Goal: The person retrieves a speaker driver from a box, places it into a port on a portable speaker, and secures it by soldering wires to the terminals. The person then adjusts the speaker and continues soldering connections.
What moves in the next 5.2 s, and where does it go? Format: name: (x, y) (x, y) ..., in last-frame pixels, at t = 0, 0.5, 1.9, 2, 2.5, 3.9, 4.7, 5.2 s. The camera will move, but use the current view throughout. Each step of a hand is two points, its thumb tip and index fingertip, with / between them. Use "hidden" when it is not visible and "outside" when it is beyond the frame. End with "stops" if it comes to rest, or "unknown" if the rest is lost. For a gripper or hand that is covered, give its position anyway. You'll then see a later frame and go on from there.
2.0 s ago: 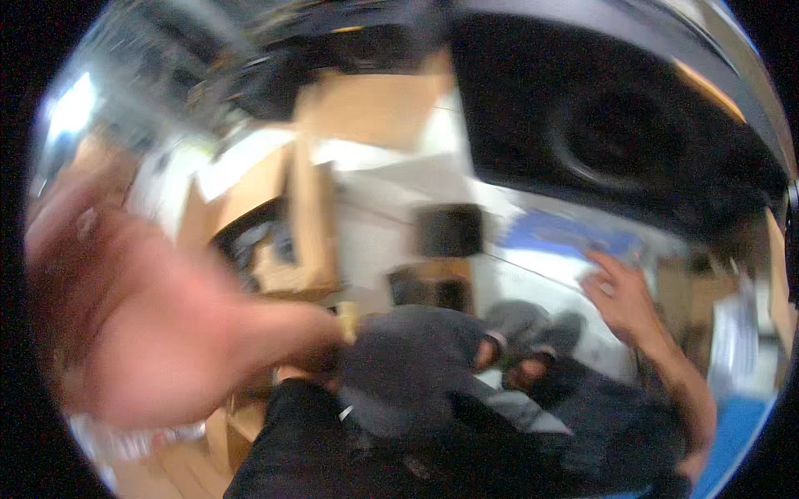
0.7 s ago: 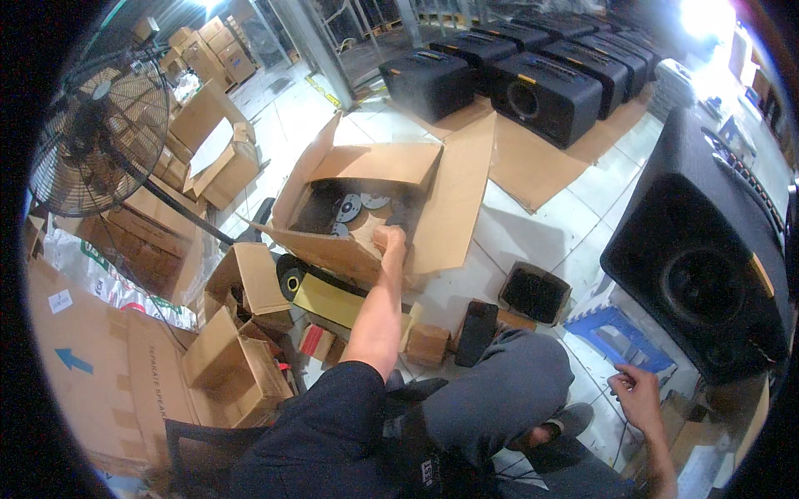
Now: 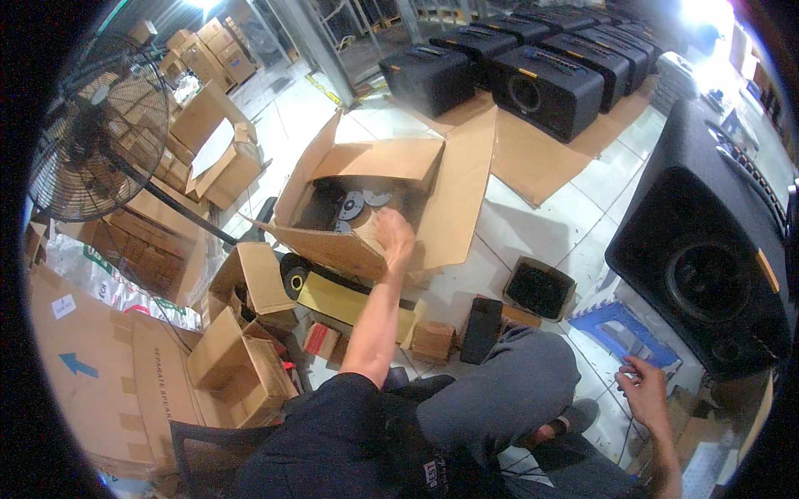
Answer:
round black tweeter driver with silver magnet: hidden hidden (656, 342) (657, 339) (657, 322) (629, 370) stops
left hand: (399, 221)/(389, 215) (404, 199)/(403, 191) (664, 315)/(660, 311) (664, 311)/(660, 306) (661, 293)/(658, 289) (640, 356)/(641, 346) (642, 353)/(639, 343) (643, 350)/(644, 337)
right hand: (617, 379)/(625, 360) (620, 375)/(631, 352) (653, 388)/(678, 353) (644, 395)/(674, 352) (653, 399)/(668, 382) (676, 356)/(670, 349) (660, 368)/(657, 369) (662, 364)/(661, 355)

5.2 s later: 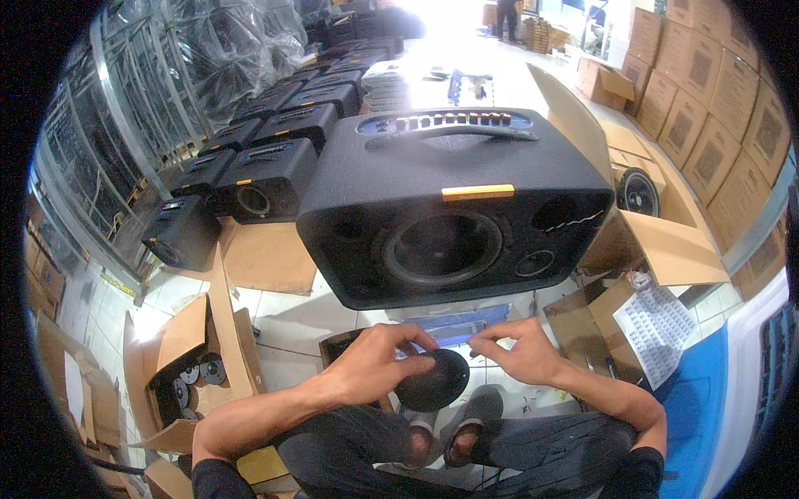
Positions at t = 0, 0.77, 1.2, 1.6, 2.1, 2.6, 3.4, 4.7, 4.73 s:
round black tweeter driver with silver magnet: (433, 379) (441, 366) (469, 353) (478, 330) (493, 330) (492, 327) (503, 331) (459, 351) (460, 351)
left hand: (430, 364)/(428, 349) (431, 344)/(432, 338) (435, 314)/(447, 331) (465, 364)/(434, 306) (465, 354)/(454, 328) (447, 331)/(454, 324) (465, 348)/(467, 338) (464, 380)/(448, 320) (464, 381)/(447, 320)
right hand: (470, 350)/(469, 340) (452, 415)/(452, 319) (471, 389)/(466, 307) (511, 289)/(454, 315) (523, 283)/(458, 330) (523, 288)/(465, 320) (517, 301)/(483, 320) (504, 334)/(509, 330) (503, 338)/(508, 332)

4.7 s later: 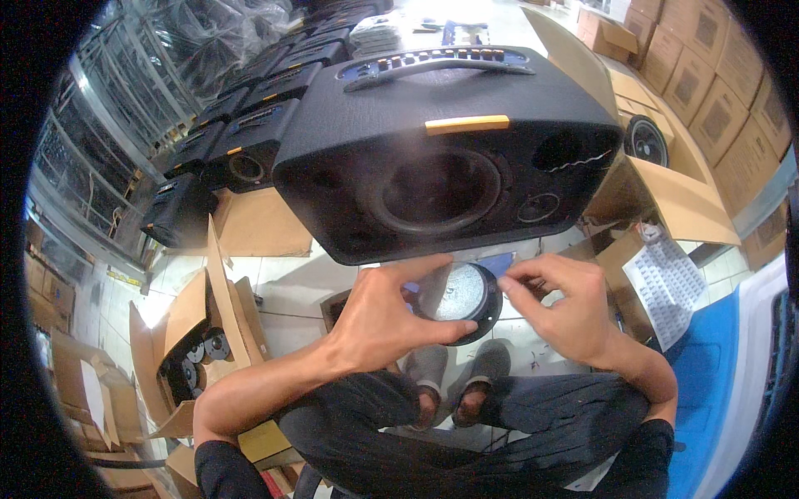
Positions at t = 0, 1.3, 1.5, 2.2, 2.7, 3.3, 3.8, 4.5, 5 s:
round black tweeter driver with silver magnet: (459, 299) (452, 288) (448, 259) (560, 78) (555, 89) stops
twisted black and white speaker wires: (581, 162) (581, 162) (581, 162) (581, 162) (581, 162) (606, 170) (582, 194) (572, 183) (577, 186)
left hand: (465, 333)/(445, 265) (460, 325)/(445, 243) (459, 297)/(445, 205) (571, 93)/(552, 55) (564, 104)/(544, 66) (577, 136)/(572, 127) (564, 174)/(572, 191) (570, 174)/(570, 188) (572, 179)/(571, 196)
right hand: (506, 283)/(511, 277) (500, 286)/(502, 279) (555, 251)/(554, 239) (593, 185)/(591, 186) (599, 175)/(596, 172) (625, 189)/(616, 187) (609, 214)/(605, 214) (593, 216)/(599, 215) (596, 220)/(597, 223)

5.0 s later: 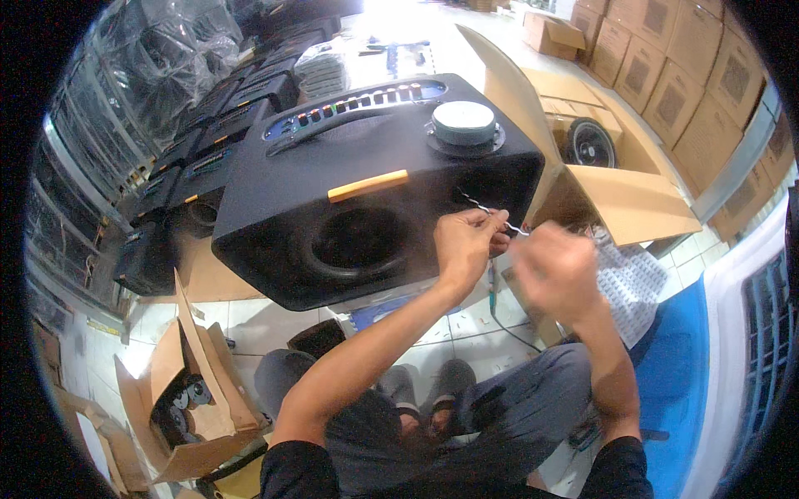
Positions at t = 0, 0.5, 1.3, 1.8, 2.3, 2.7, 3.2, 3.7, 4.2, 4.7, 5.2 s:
round black tweeter driver with silver magnet: (464, 127) (464, 127) (464, 127) (464, 127) (464, 127) (464, 127) (467, 125) (476, 125) (483, 129) (492, 133) (492, 133)
twisted black and white speaker wires: (502, 220) (501, 223) (501, 229) (499, 226) (492, 221) (491, 212) (506, 201) (483, 199) (500, 194) (519, 181) (505, 196)
left hand: (502, 208)/(503, 224) (496, 209)/(501, 226) (499, 216)/(502, 229) (501, 231)/(501, 229) (499, 231)/(499, 229) (496, 224)/(478, 233) (488, 144)/(444, 101) (481, 144)/(473, 101) (496, 163)/(486, 118) (504, 168)/(491, 116) (503, 161)/(489, 118)
right hand: (524, 251)/(526, 253) (548, 229)/(547, 226) (563, 218)/(562, 220) (570, 210)/(567, 209) (571, 209)/(568, 208) (558, 212)/(552, 208) (535, 179)/(529, 186) (511, 165)/(501, 171) (511, 138)/(503, 138) stops

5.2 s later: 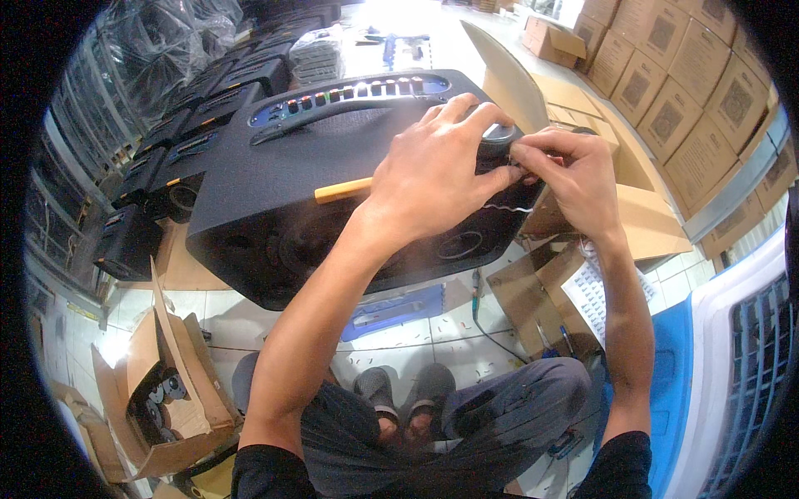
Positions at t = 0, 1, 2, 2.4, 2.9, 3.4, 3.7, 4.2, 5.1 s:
right hand: (519, 151)/(513, 144) (521, 161)/(516, 159) (528, 173)/(524, 165) (534, 188)/(533, 174) (542, 188)/(529, 165) (526, 173)/(525, 166) (517, 163)/(519, 168) (520, 165)/(525, 175) (536, 190)/(528, 174)

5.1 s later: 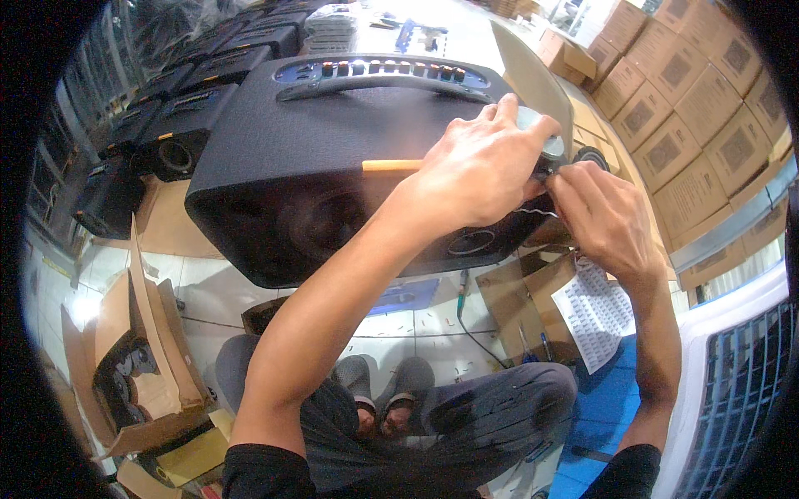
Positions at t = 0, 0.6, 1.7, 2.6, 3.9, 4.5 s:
right hand: (564, 202)/(562, 186) (584, 188)/(568, 167) (561, 163)/(565, 177) (582, 188)/(565, 172) (558, 177)/(561, 168) (560, 179)/(560, 170)

